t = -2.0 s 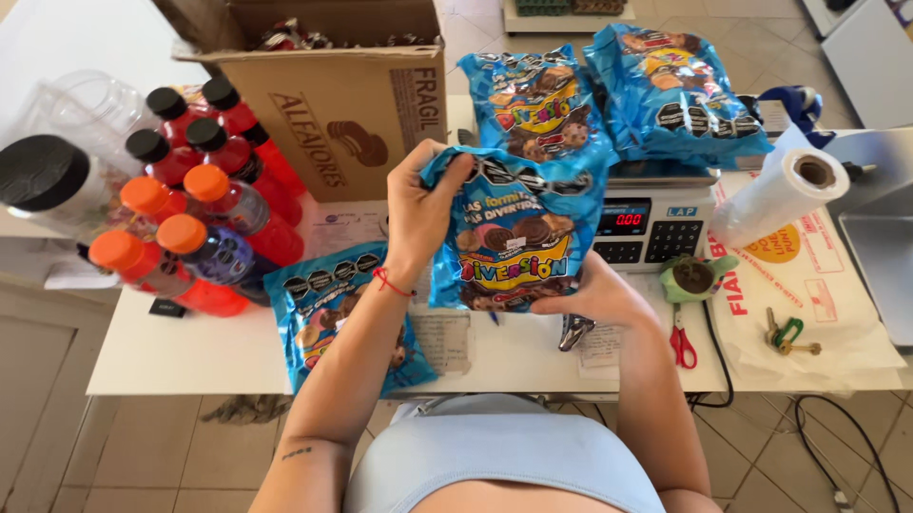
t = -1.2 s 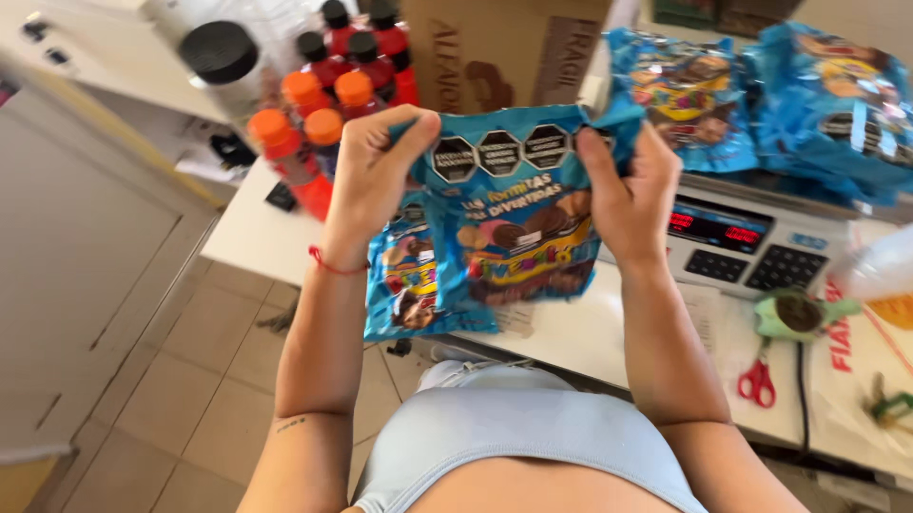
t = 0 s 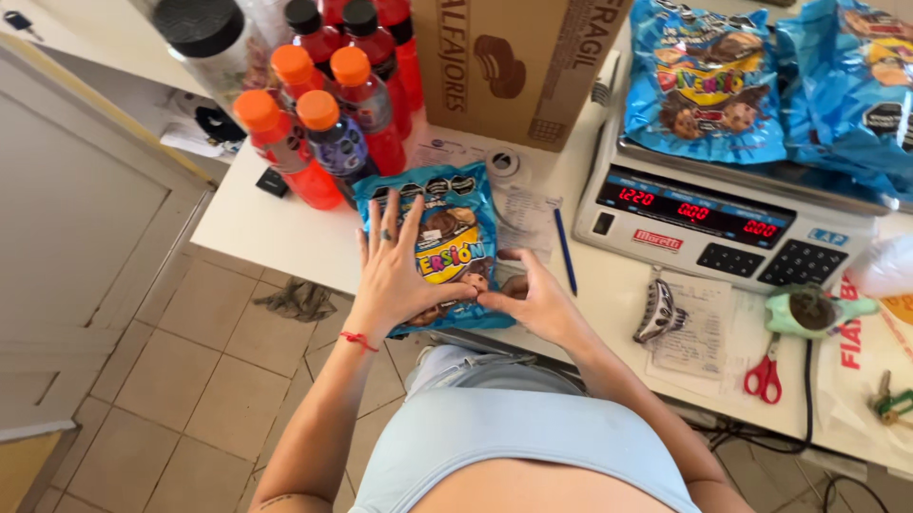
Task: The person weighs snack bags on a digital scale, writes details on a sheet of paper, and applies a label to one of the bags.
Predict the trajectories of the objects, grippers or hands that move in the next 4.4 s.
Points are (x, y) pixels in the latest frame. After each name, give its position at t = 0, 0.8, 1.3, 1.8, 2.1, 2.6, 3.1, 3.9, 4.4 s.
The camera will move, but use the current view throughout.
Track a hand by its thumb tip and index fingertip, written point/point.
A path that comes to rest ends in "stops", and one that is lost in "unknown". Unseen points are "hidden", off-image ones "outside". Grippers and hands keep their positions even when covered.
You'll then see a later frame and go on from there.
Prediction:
white price label roll with loose strip: (504, 164) (511, 175) (518, 181) (526, 179) (523, 179) (501, 163) stops
left hand: (480, 300)/(419, 196) (515, 259)/(505, 235) (536, 234)/(536, 228) (542, 228)/(551, 226) (554, 224)/(559, 221) (670, 186)/(648, 195) (687, 114)/(685, 121) (703, 125)/(683, 44) (706, 124)/(687, 44)
right hand: (479, 297)/(499, 258) (527, 235)/(529, 229) (529, 245)/(532, 236) (537, 247)/(544, 234) (544, 246)/(550, 228) (641, 200)/(625, 198) (688, 118)/(685, 133) (704, 57)/(729, 62) (711, 56)/(753, 57)

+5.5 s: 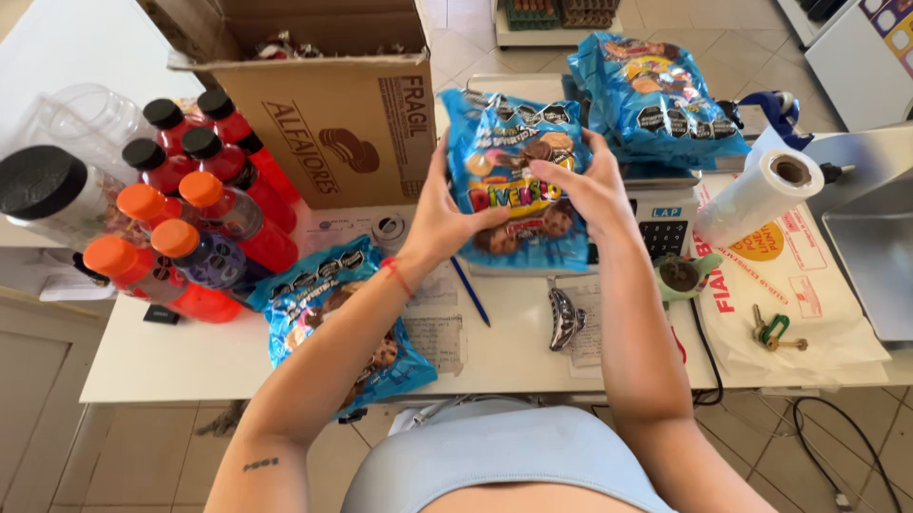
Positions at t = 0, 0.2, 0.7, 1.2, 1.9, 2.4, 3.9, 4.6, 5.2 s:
blue Diversión cookie bag: (516, 182) (497, 226) (326, 330) (334, 333) (317, 370) (281, 427) (342, 329) (332, 335) (332, 335)
left hand: (515, 213)/(452, 128) (478, 229)/(422, 164) (292, 338)/(205, 286) (254, 281)/(276, 293) (198, 320)/(216, 323) (119, 432)/(169, 412) (357, 345)/(315, 300) (399, 373)/(334, 293) (403, 364)/(382, 302)
right hand: (520, 176)/(563, 139) (515, 217)/(550, 160) (333, 297)/(343, 271) (315, 261)/(326, 258) (363, 321)/(346, 292) (375, 390)/(392, 361) (344, 228)/(353, 239) (552, 159)/(548, 168) (671, 92)/(725, 104)

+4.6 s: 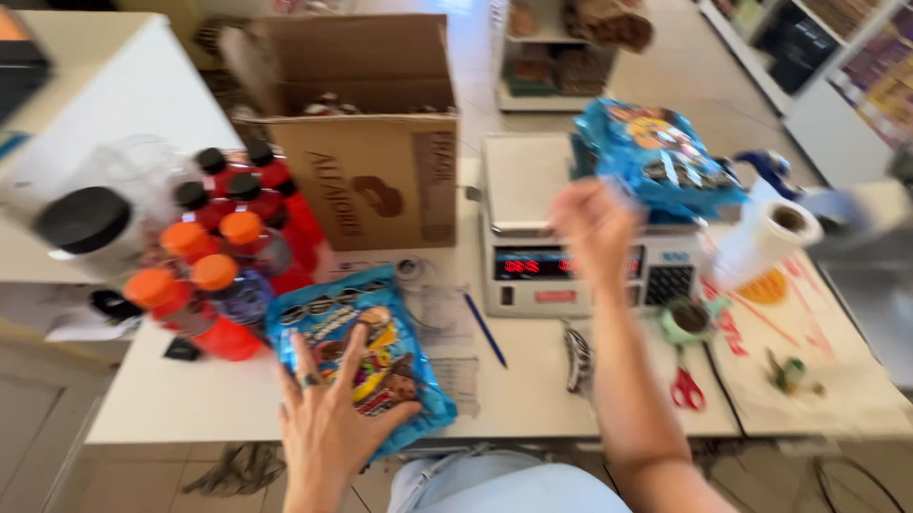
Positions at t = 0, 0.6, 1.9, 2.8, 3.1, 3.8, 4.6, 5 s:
blue Diversión cookie bag: (659, 154) (654, 156) (531, 411) (524, 426) (546, 428) (545, 446) (562, 400) (540, 355)
left hand: (420, 404)/(358, 323) (429, 390)/(409, 329) (514, 378)/(493, 372) (474, 368)/(477, 373) (513, 417)/(509, 374) (497, 395)/(496, 390) (538, 442)/(523, 368) (537, 422)/(523, 370)
right hand: (566, 196)/(562, 205) (667, 141)/(715, 152) (562, 315)/(554, 283) (557, 369)/(555, 356) (575, 383)/(574, 373) (605, 390)/(589, 375) (624, 302)/(621, 298) (642, 264)/(615, 258)

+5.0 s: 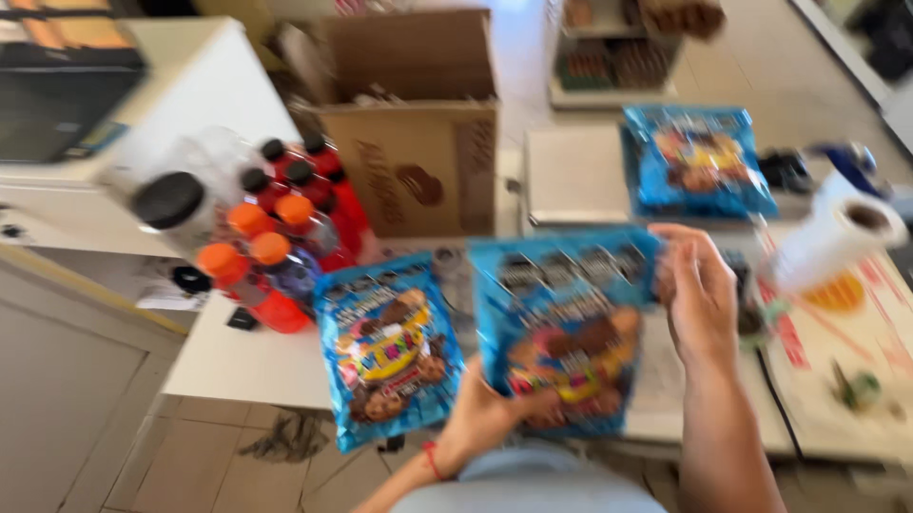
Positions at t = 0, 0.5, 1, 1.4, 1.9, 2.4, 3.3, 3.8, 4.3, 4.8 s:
blue Diversión cookie bag: (562, 331) (456, 234) (579, 342) (566, 352) stops
white price label roll with loose strip: (444, 257) (444, 257) (444, 257) (444, 257) (451, 262) (468, 269) (450, 251) stops
metallic hair claw clip: hidden (614, 340) (678, 341) (669, 345) stops
left hand: (558, 399)/(548, 348) (503, 331)/(472, 298) (597, 393)/(573, 354) (594, 380)/(544, 334) (507, 395)/(519, 371) (485, 319)/(482, 308) (488, 320)/(491, 314) (539, 338)/(545, 333) (560, 401)/(550, 346) (569, 414)/(542, 344)
right hand: (679, 247)/(652, 241) (612, 353)/(622, 324) (670, 339)/(684, 328) (586, 320)/(588, 317) (469, 302)/(480, 301) (479, 327)/(477, 322) (517, 319)/(511, 319) (556, 334)/(561, 347) (568, 328)/(571, 332) (567, 328)/(588, 330)

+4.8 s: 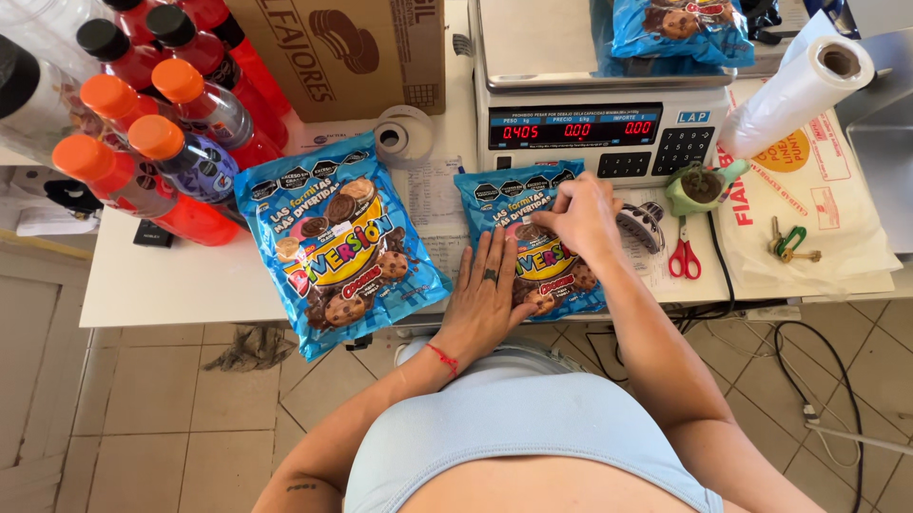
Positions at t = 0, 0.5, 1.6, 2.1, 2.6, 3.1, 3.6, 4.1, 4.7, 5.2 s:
blue Diversión cookie bag: (532, 242) (539, 241) (325, 247) (335, 238) stops
blue Diversión cookie bag: (678, 29) (678, 29) (678, 29) (678, 29) (673, 3) (577, 196) (537, 245) stops
white price label roll with loose strip: (401, 137) (401, 137) (401, 137) (401, 137) (401, 137) (401, 137) (401, 137) (396, 133) (432, 155) (449, 164)
left hand: (540, 305)/(513, 239) (534, 300)/(504, 231) (281, 331)/(233, 258) (302, 321)/(297, 272) (362, 311)/(368, 284) (571, 275)/(487, 206) (545, 296)/(520, 234) (545, 318)/(536, 269) (485, 206)/(470, 175) (506, 205)/(502, 195)
right hand: (536, 221)/(557, 220) (557, 210)/(592, 206) (332, 200)/(360, 159) outside (666, 3)/(701, 3) (587, 252)/(615, 167) (552, 260)/(584, 201) (390, 167)/(402, 158) (489, 194)/(478, 182) (516, 209)/(503, 206)

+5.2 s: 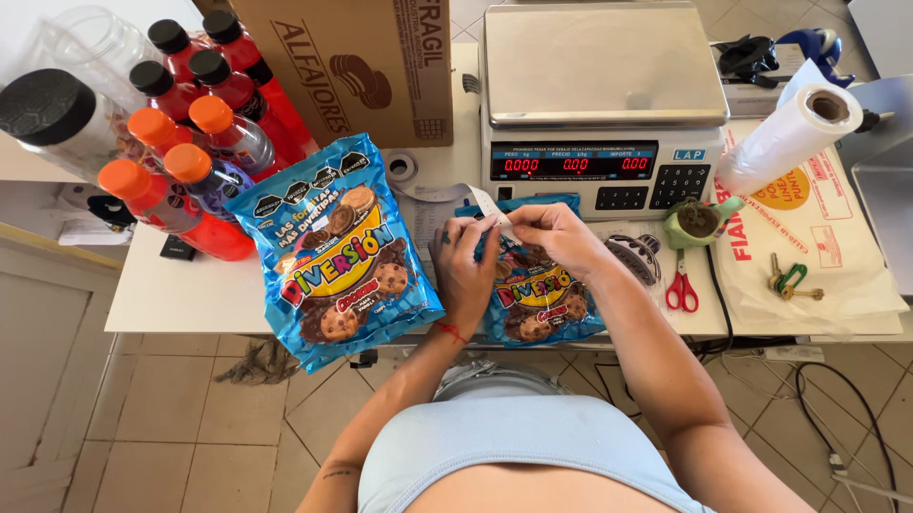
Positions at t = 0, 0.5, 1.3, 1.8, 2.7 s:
white price label roll with loose strip: (445, 188) (432, 166) (408, 165) stops
left hand: (499, 228)/(496, 218) (472, 224)/(478, 217) (528, 256)/(535, 252) (553, 290)/(516, 240) (541, 297)/(503, 237)
right hand: (510, 233)/(497, 229) (487, 197)/(474, 181) (536, 250)/(537, 252) (537, 245)/(540, 243) (525, 244)/(553, 233)

